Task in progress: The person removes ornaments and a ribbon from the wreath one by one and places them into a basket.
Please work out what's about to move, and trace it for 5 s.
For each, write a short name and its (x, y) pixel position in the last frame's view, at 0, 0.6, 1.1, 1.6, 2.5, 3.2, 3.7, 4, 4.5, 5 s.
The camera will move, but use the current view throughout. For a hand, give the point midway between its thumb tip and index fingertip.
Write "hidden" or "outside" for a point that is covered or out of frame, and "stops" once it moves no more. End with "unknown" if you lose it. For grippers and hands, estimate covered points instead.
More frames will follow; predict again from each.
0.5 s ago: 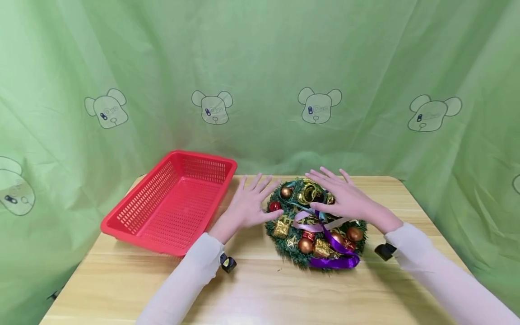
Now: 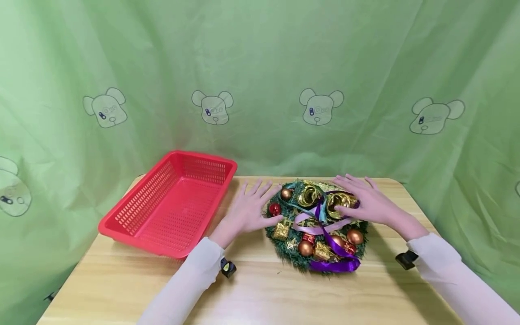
right hand: (346, 193) (362, 201) (362, 204) (359, 205) (363, 209) stops

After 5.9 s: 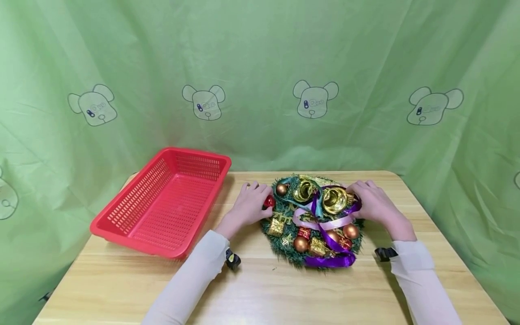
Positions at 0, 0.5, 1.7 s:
shiny red ball ornament: (269, 201) (273, 189) (253, 148)
left hand: (284, 200) (287, 188) (266, 148)

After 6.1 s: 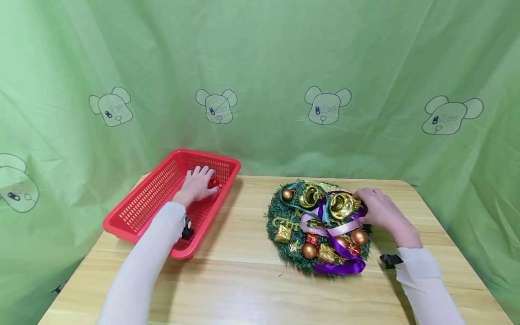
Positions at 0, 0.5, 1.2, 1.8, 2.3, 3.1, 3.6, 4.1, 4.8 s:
left hand: (230, 179) (228, 172) (254, 149) (309, 192) (326, 232) (325, 248) (323, 250) (323, 249) (324, 241)

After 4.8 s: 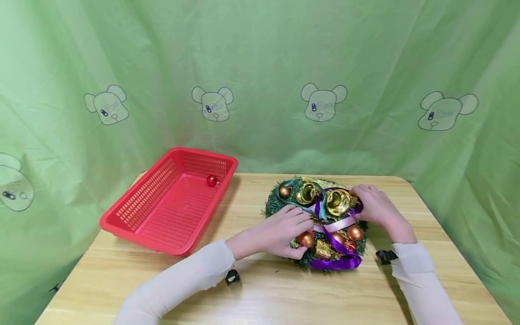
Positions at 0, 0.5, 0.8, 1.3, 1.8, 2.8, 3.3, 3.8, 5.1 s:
copper ball ornament: (306, 240) (301, 230) (298, 227) (291, 217) (277, 196) (231, 159) (211, 157) (208, 162) (201, 179)
left hand: (320, 238) (316, 229) (314, 225) (305, 217) (291, 196) (243, 160) (226, 158) (221, 163) (216, 178)

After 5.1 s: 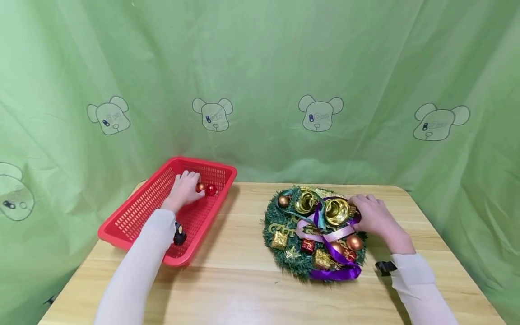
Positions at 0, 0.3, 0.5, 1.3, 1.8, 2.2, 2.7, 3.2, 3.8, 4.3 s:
left hand: (215, 187) (216, 189) (216, 189) (215, 191) (216, 189) (219, 181) (232, 162) (269, 163) (294, 182) (297, 193)

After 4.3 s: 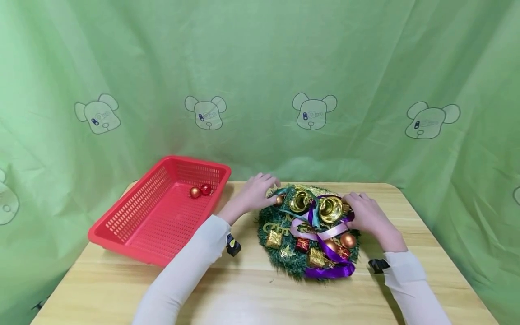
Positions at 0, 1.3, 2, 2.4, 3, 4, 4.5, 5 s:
copper ball ornament: (278, 200) (278, 198) (278, 199) (277, 200) (278, 195) (233, 158) (216, 157) (201, 156)
left hand: (292, 192) (292, 200) (291, 200) (291, 200) (292, 195) (247, 157) (230, 157) (215, 156)

